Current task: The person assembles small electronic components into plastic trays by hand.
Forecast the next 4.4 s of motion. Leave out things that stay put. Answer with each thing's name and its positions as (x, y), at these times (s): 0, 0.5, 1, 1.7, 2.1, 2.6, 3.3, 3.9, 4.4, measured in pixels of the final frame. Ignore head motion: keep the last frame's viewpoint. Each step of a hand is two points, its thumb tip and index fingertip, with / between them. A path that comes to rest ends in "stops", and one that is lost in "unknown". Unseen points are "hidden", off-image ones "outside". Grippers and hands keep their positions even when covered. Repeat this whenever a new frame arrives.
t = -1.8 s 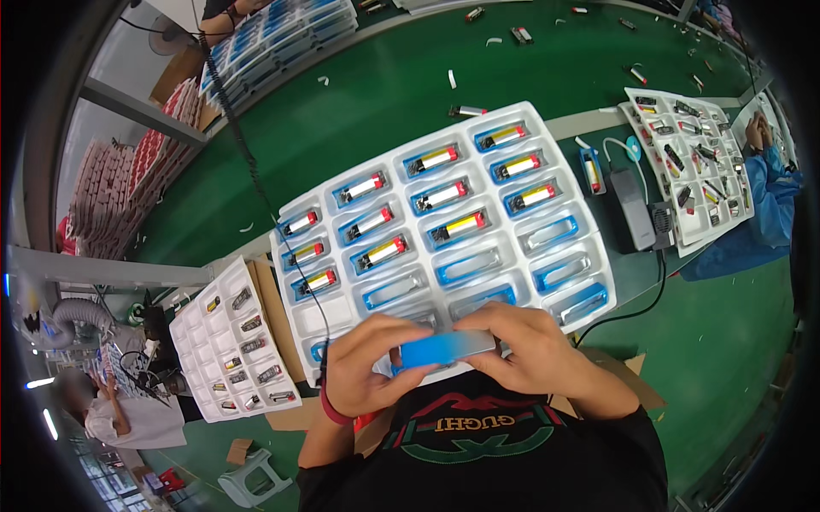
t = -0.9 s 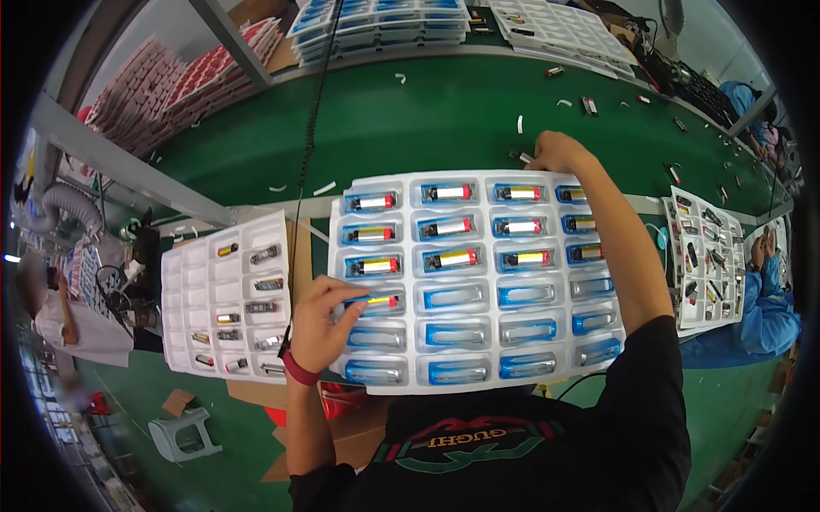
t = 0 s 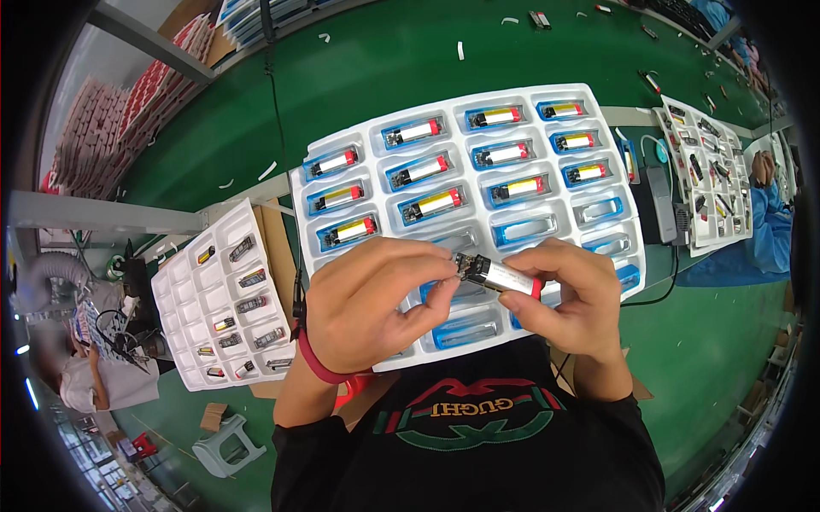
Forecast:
silver battery module with red cap: (498, 276) (496, 290) (492, 300) (494, 290) (552, 244) (555, 276) (539, 277) (517, 279) (503, 266)
blue translucent plastic case: (446, 242) (446, 242) (446, 242) (446, 242) (448, 244) (484, 259) (509, 303) (503, 279) (504, 266)
left hand: (444, 281)/(445, 266) (438, 302)/(446, 296) (448, 308)/(446, 296) (452, 297)/(462, 266) (445, 262)/(452, 236) (459, 301)/(433, 225) (497, 350)/(495, 256) (481, 312)/(449, 266) (482, 309)/(435, 272)
right hand: (502, 297)/(511, 263) (499, 309)/(505, 275) (494, 322)/(500, 281) (497, 312)/(499, 275) (557, 262)/(561, 228) (563, 300)/(566, 251) (554, 294)/(552, 253) (531, 295)/(547, 248) (511, 275)/(542, 217)

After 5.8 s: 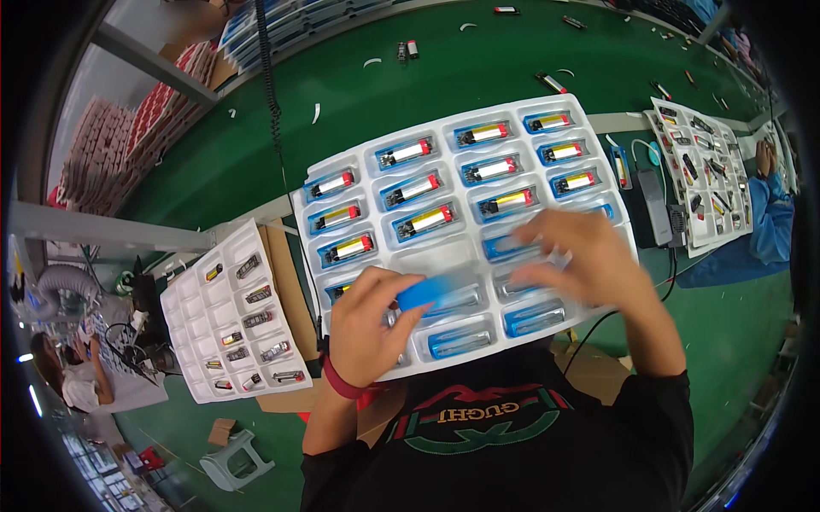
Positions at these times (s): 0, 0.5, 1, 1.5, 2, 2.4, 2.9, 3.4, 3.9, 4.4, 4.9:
silver battery module with red cap: (433, 289) (446, 266) stops
blue translucent plastic case: (433, 289) (446, 266) stops
pair of battery modules: (407, 50) (407, 50) (537, 67) (668, 124) (701, 228) (704, 211) hidden hidden hidden hidden hidden
silver battery module with red cap: (552, 83) (552, 83) (552, 83) (552, 83) (552, 83) (552, 83) (488, 98) (492, 236) (503, 307) (503, 312) (497, 310)
left hand: (425, 307)/(422, 282) (426, 272)/(429, 262) (388, 313)/(386, 295) (348, 301)/(351, 290) (367, 286)/(367, 278) (364, 295)/(368, 286) (369, 334)/(357, 333) (422, 292)/(403, 268) (457, 313)/(455, 307) (462, 319)/(464, 320) (465, 313)/(459, 297)
right hand: (518, 271)/(522, 235) (424, 82)/(408, 65) (405, 64)/(409, 62) (675, 140)/(666, 127) (691, 254)/(700, 233) (704, 237)/(717, 218) (479, 109)/(491, 92) (488, 261)/(489, 224) (489, 329)/(493, 292) (484, 335)/(490, 292) (486, 326)/(488, 289)

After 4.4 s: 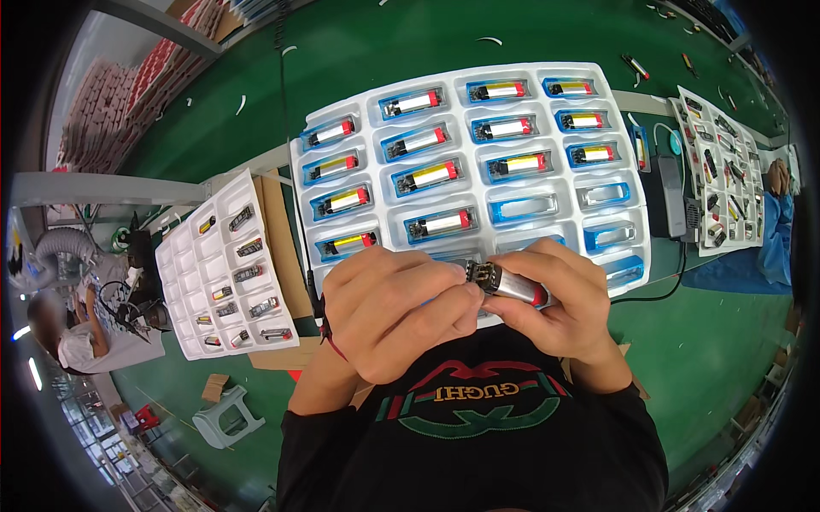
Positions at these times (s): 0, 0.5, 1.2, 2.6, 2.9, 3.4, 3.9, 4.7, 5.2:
silver battery module with red cap: (507, 283) (500, 281) (502, 294) (605, 277) (617, 252) (541, 238) (524, 233) (504, 215) (481, 209)
blue translucent plastic case: (524, 206) (524, 206) (524, 206) (508, 296) (506, 236) (512, 234) (512, 234) (487, 210) (465, 204)
left hand: (460, 286)/(462, 287) (463, 279)/(458, 260) (464, 298)/(473, 276) (501, 302)/(528, 238) (507, 278)/(496, 204) (498, 269)/(469, 226) (492, 270)/(453, 233) (469, 261)/(432, 229) (447, 233)/(418, 229)
right hand: (482, 306)/(494, 258) (486, 296)/(491, 254) (494, 314)/(496, 274) (589, 291)/(603, 237) (599, 272)/(619, 219) (536, 251)/(560, 203) (520, 243)/(559, 190) (500, 229)/(539, 206) (477, 219)/(508, 204)

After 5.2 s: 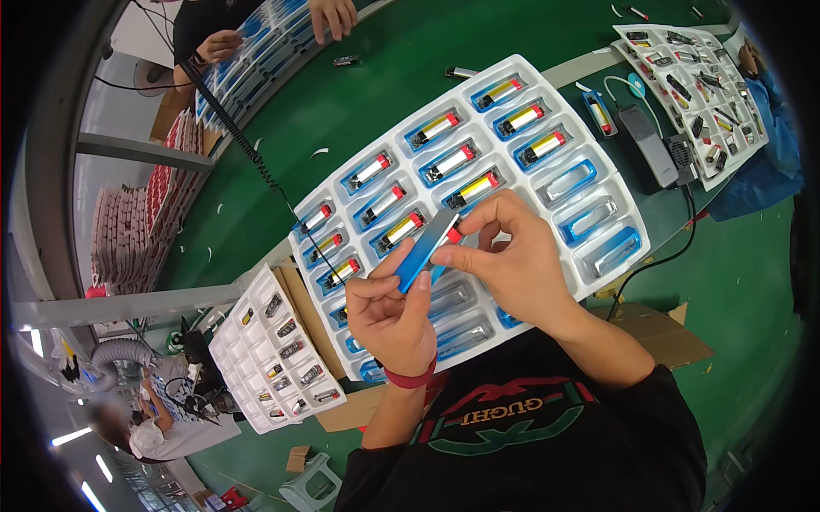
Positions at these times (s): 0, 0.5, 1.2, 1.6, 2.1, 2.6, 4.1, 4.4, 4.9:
silver battery module with red cap: (433, 252) (428, 254) (458, 267) (479, 314) (477, 336) (470, 327) (499, 220) stops
blue translucent plastic case: (427, 250) (425, 254) (455, 265) (480, 322) (480, 347) (473, 342) (499, 220) stops
silver battery module with red cap: (460, 73) (460, 73) (460, 73) (460, 73) (460, 73) (460, 73) (460, 73) (356, 133) (291, 300)
left hand: (420, 279)/(391, 284) (426, 279)/(397, 291) (449, 292)/(424, 258) (453, 316)/(415, 285) (442, 325)/(433, 310) (455, 346)/(437, 326) (350, 341)/(343, 329) (366, 350)/(358, 340) (345, 314)/(312, 290)
right hand: (441, 259)/(467, 234) (444, 257)/(443, 233) (472, 276)/(466, 233) (514, 313)/(516, 304) (497, 342)/(493, 316) (498, 325)/(486, 300) (459, 173)/(457, 157) (384, 137)/(393, 120) (387, 295)/(382, 261)

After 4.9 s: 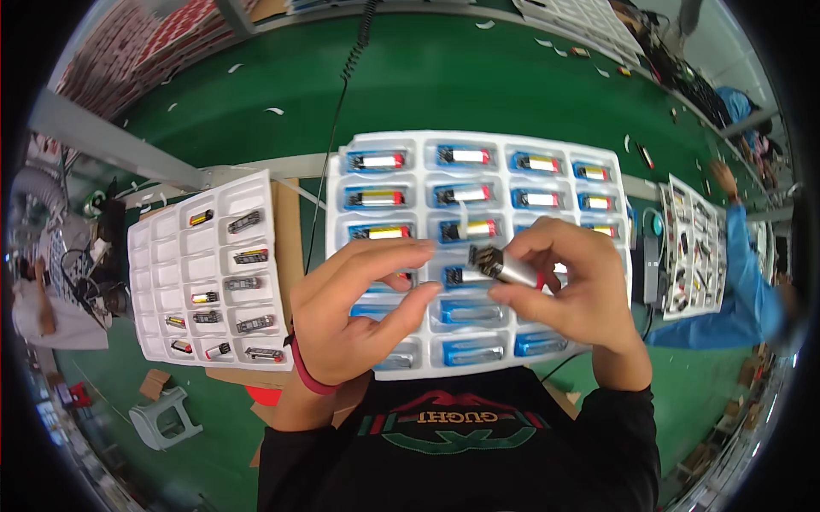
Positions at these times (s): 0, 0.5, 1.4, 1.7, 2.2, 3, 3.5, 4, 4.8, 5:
silver battery module with red cap: (509, 269) (560, 320) (571, 355) (558, 352) (592, 346) (647, 346) (657, 342) (628, 310) (626, 306) (633, 322)
blue translucent plastic case: (603, 299) (603, 299) (603, 299) (603, 299) (603, 299) (601, 294) (617, 316) (572, 313) (585, 309) (569, 338)
small white paper strip: (463, 220) (463, 220) (463, 220) (463, 220) (410, 187) (520, 108) stops
left hand: (429, 291)/(425, 249) (491, 319)/(503, 290) (489, 357)/(506, 351) (490, 338)/(498, 317) (444, 200)/(431, 198) (589, 302)/(603, 278) (584, 287)/(609, 286) (560, 296)/(577, 285) (571, 335)/(576, 285) (567, 358)/(569, 307)
right hand: (495, 292)/(510, 259) (519, 333)/(541, 302) (524, 374)/(541, 343) (522, 374)/(539, 346) (558, 359)/(575, 337) (633, 352)/(643, 337) (634, 351)/(645, 325) (627, 318)/(624, 290) (637, 322)/(646, 287) (647, 344)/(659, 307)

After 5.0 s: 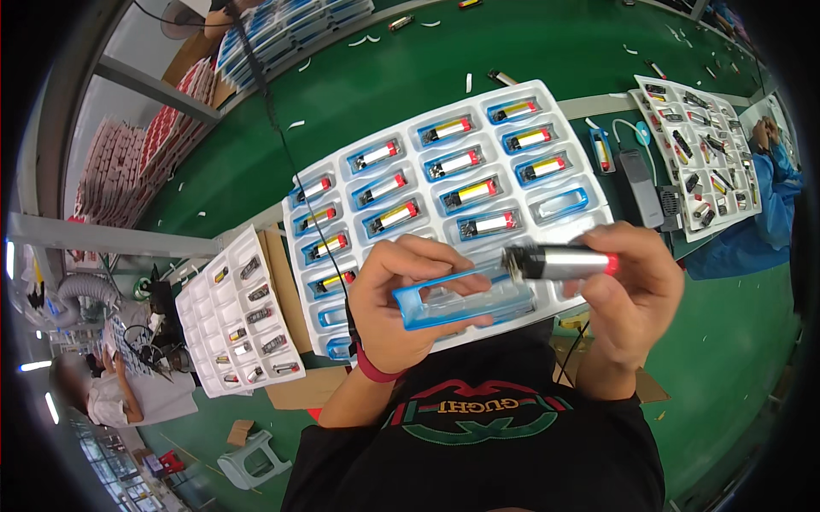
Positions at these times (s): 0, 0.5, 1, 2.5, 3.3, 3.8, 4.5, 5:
silver battery module with red cap: (561, 262) (487, 298) (470, 295) (481, 320) (552, 247) stops
blue translucent plastic case: (461, 300) (472, 284) (464, 288) (479, 329) (552, 247) stops
yellow-striped battery module with red cap: (504, 78) (504, 78) (504, 78) (504, 78) (504, 78) (394, 103) (296, 281) (345, 309)
left hand: (480, 322)/(444, 266) (485, 303)/(457, 272) (483, 304)/(450, 271) (461, 334)/(435, 291) (338, 333)/(349, 335) (306, 355)/(312, 361) (372, 309)/(370, 284) (385, 330)/(382, 313)
right hand: (580, 287)/(589, 231) (498, 310)/(512, 259) (484, 300)/(495, 257) (511, 332)/(508, 295) (581, 209)/(583, 190) (434, 112)/(444, 97) (433, 313)/(433, 278) (448, 333)/(447, 294)

